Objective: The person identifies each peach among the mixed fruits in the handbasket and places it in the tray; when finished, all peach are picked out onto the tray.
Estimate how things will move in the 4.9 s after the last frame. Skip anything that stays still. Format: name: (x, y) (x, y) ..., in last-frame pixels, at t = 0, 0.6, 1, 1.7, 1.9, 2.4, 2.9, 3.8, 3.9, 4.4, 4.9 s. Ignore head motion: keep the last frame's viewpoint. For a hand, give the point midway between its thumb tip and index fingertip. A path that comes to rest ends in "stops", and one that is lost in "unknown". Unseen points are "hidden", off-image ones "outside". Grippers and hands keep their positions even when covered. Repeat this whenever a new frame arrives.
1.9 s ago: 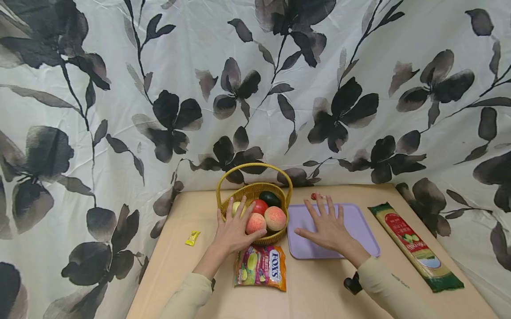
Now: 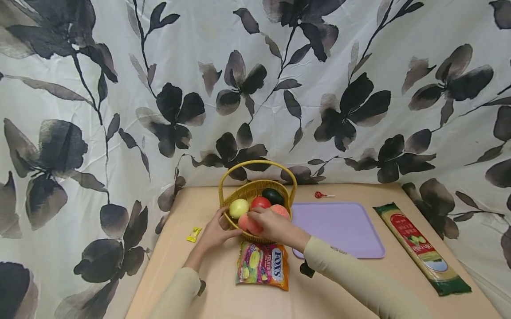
pink-red peach: (255, 223) (255, 222) (281, 212) (310, 236) (304, 241) (300, 244) stops
right hand: (248, 228) (252, 224) (278, 215) (307, 240) (301, 246) (297, 248) (299, 247) (299, 248) (299, 248) (288, 218) (277, 217)

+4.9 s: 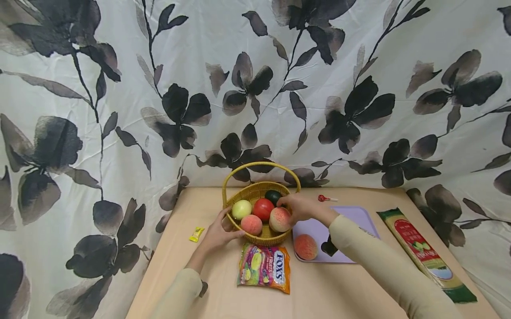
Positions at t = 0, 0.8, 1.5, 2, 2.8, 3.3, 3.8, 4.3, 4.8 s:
pink and yellow peach: (280, 220) (284, 214) (326, 227) (331, 247) (328, 247) stops
right hand: (281, 218) (281, 214) (323, 229) (329, 249) (325, 249) (324, 248) (318, 241) (274, 218) (249, 226)

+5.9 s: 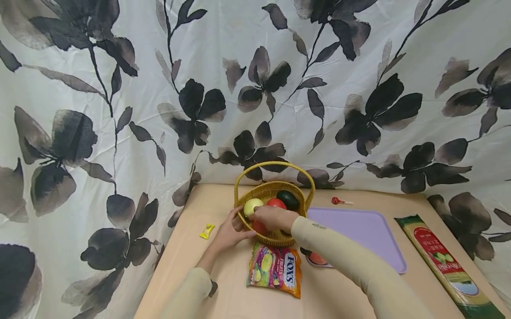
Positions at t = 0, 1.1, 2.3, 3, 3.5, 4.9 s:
reddish peach: (260, 225) (333, 214) (369, 255) stops
right hand: (256, 229) (329, 219) (367, 256) (364, 256) (363, 250) (282, 222)

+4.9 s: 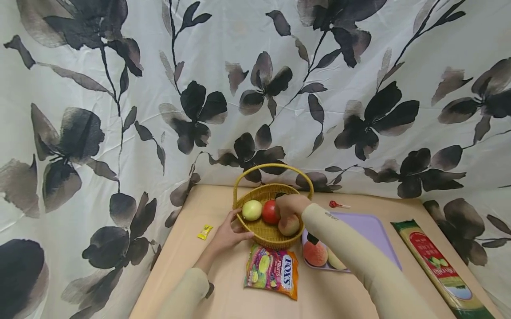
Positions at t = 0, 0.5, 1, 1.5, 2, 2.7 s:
pale yellow-pink peach: (288, 224) (288, 224) (286, 220) (302, 216) (355, 223) (397, 257)
right hand: (281, 223) (282, 228) (280, 223) (298, 221) (352, 227) (392, 254)

